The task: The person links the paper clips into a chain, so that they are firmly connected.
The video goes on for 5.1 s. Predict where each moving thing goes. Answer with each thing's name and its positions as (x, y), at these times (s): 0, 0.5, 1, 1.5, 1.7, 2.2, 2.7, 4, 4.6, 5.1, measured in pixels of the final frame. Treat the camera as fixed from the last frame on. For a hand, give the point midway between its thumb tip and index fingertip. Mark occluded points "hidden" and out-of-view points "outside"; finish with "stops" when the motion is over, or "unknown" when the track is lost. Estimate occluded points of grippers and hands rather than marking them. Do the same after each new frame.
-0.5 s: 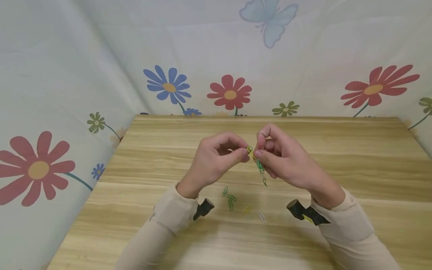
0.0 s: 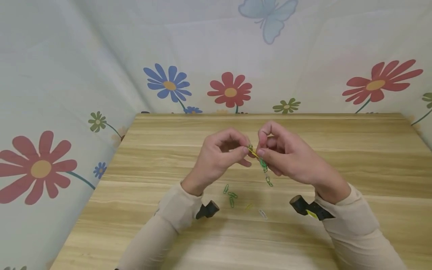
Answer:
paper clip chain: (264, 166) (262, 164) (248, 166) (247, 163) (255, 171) (254, 150) (253, 163) (247, 175) (245, 178) (249, 179)
green paper clip: (250, 148) (245, 143) (251, 148) (252, 150) (253, 151) (254, 145) (257, 146) (252, 156) (252, 158) (252, 160)
left hand: (243, 148) (240, 144) (244, 152) (245, 154) (247, 155) (246, 152) (249, 152) (245, 160) stops
right hand: (254, 150) (253, 145) (249, 148) (250, 149) (250, 150) (251, 145) (254, 144) (248, 152) stops

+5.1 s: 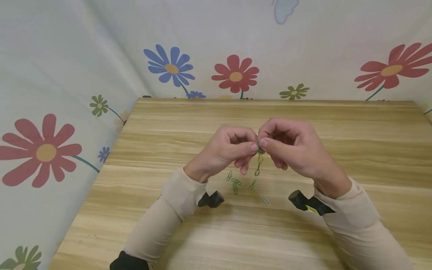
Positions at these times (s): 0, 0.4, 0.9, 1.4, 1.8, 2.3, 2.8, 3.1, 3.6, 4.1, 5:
paper clip chain: (258, 170) (260, 167) (278, 154) (287, 141) (300, 142) (294, 143) (287, 142) (292, 144) (286, 143) (288, 142) (282, 145)
green paper clip: (261, 149) (259, 149) (286, 131) (301, 117) (299, 119) (299, 121) (301, 120) (296, 122) (294, 122) (299, 121) (288, 124)
green paper clip: (229, 175) (229, 175) (229, 175) hidden hidden hidden hidden hidden hidden (223, 166) hidden
left hand: (252, 150) (251, 151) (240, 152) (224, 170) (224, 166) (224, 164) (223, 164) (222, 163) (219, 164) (219, 158) (228, 156)
right hand: (256, 144) (255, 145) (282, 127) (300, 114) (298, 117) (296, 119) (298, 118) (294, 119) (290, 121) (297, 120) (285, 122)

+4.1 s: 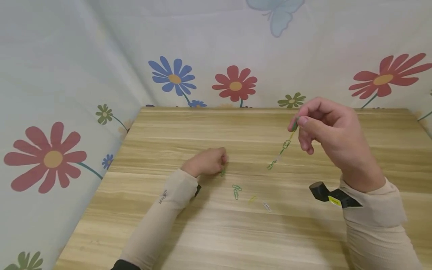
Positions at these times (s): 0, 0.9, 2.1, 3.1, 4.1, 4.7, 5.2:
paper clip chain: (285, 146) (279, 148) (266, 159) (284, 157) (305, 143) (301, 137) (301, 140)
green paper clip: (294, 125) (284, 128) (260, 145) (292, 137) (309, 128) (305, 124) (306, 125)
green paper clip: (223, 170) hidden (254, 137) (293, 118) (313, 107) (310, 108) (309, 110)
green paper clip: (237, 187) (237, 187) (237, 187) (237, 187) (239, 186) (232, 174) (233, 174)
yellow paper clip: (252, 199) (252, 199) (252, 199) (252, 199) (252, 199) (252, 199) (252, 188)
left hand: (219, 164) (228, 161) (246, 130) (254, 137) (231, 180) (225, 171) (249, 188)
right hand: (293, 124) (282, 126) (257, 139) (288, 125) (306, 115) stops

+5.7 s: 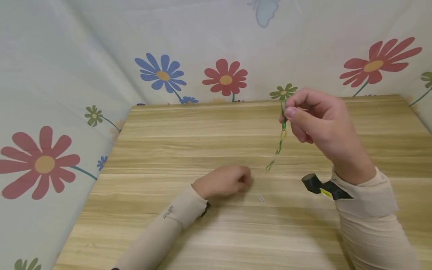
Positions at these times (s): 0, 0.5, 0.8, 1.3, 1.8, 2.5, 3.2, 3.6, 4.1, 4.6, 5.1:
paper clip chain: (281, 139) (279, 147) (271, 167) (262, 173) (263, 173) (249, 161) (252, 157) (251, 153) (243, 164) (248, 159) (245, 159)
green paper clip: (283, 124) (279, 137) hidden hidden hidden hidden hidden hidden hidden hidden hidden
green paper clip: (283, 107) (273, 122) (261, 138) (249, 147) (251, 149) (249, 148) (255, 143) hidden hidden hidden hidden
yellow paper clip: (244, 171) (242, 156) (248, 153) (246, 149) (238, 142) (249, 139) (254, 132) (249, 132) (243, 135) (251, 128) (252, 132)
left hand: (241, 182) (238, 156) (238, 148) (238, 143) (231, 136) (243, 138) (247, 144) (243, 138) (237, 138) (246, 133) (246, 139)
right hand: (281, 115) (269, 128) (259, 144) (252, 153) (251, 154) (247, 147) (251, 137) (247, 138) (242, 142) (248, 134) (252, 135)

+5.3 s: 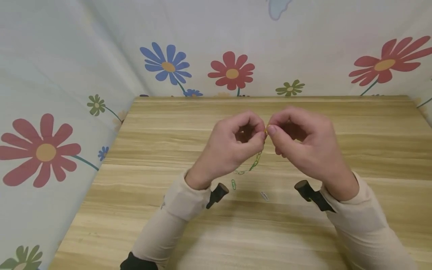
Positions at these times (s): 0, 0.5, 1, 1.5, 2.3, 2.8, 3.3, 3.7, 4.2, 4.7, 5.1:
paper clip chain: (256, 160) (265, 139) (284, 139) (308, 122) (296, 136) (287, 132) (265, 148) (259, 159) (259, 153) (247, 155) (248, 153)
green paper clip: hidden hidden (286, 119) (323, 106) hidden hidden hidden hidden hidden hidden hidden
green paper clip: (232, 165) (232, 165) (232, 165) hidden hidden hidden (243, 121) (247, 125) (243, 127) (243, 127) (248, 131)
yellow paper clip: (267, 130) (272, 123) (288, 107) (327, 86) (302, 97) (291, 102) (266, 116) (255, 127) (252, 130) (248, 134) (250, 143)
left hand: (258, 137) (265, 129) (240, 128) (227, 161) (228, 162) (232, 135) (233, 123) (236, 127) (232, 127) (231, 127) (239, 132)
right hand: (263, 131) (267, 118) (285, 108) (320, 86) (295, 99) (283, 104) (261, 114) (253, 124) (250, 128) (244, 129) (244, 137)

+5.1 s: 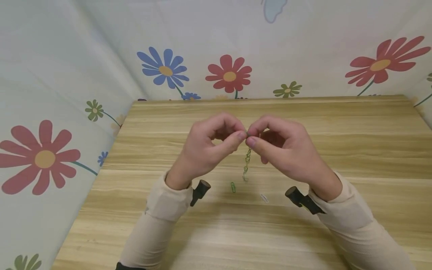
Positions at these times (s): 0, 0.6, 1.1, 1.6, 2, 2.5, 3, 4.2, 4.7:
paper clip chain: (248, 157) (262, 151) (296, 150) (292, 142) (293, 149) (285, 145) (281, 144) (280, 157) (258, 163)
green paper clip: (247, 135) (271, 122) (306, 104) (308, 104) (303, 106) (296, 109) (289, 111) (275, 126) hidden
green paper clip: (233, 187) (233, 187) (233, 187) hidden hidden hidden (241, 133) (265, 124) (271, 136)
yellow paper clip: (249, 147) (269, 134) (301, 123) (301, 122) (298, 125) (292, 125) (287, 126) hidden hidden
left hand: (238, 136) (245, 140) (228, 177) (232, 182) (231, 175) (233, 156) (236, 133) (254, 118) (263, 123)
right hand: (244, 141) (266, 127) (300, 112) (301, 112) (297, 114) (290, 114) (284, 115) (274, 129) (272, 135)

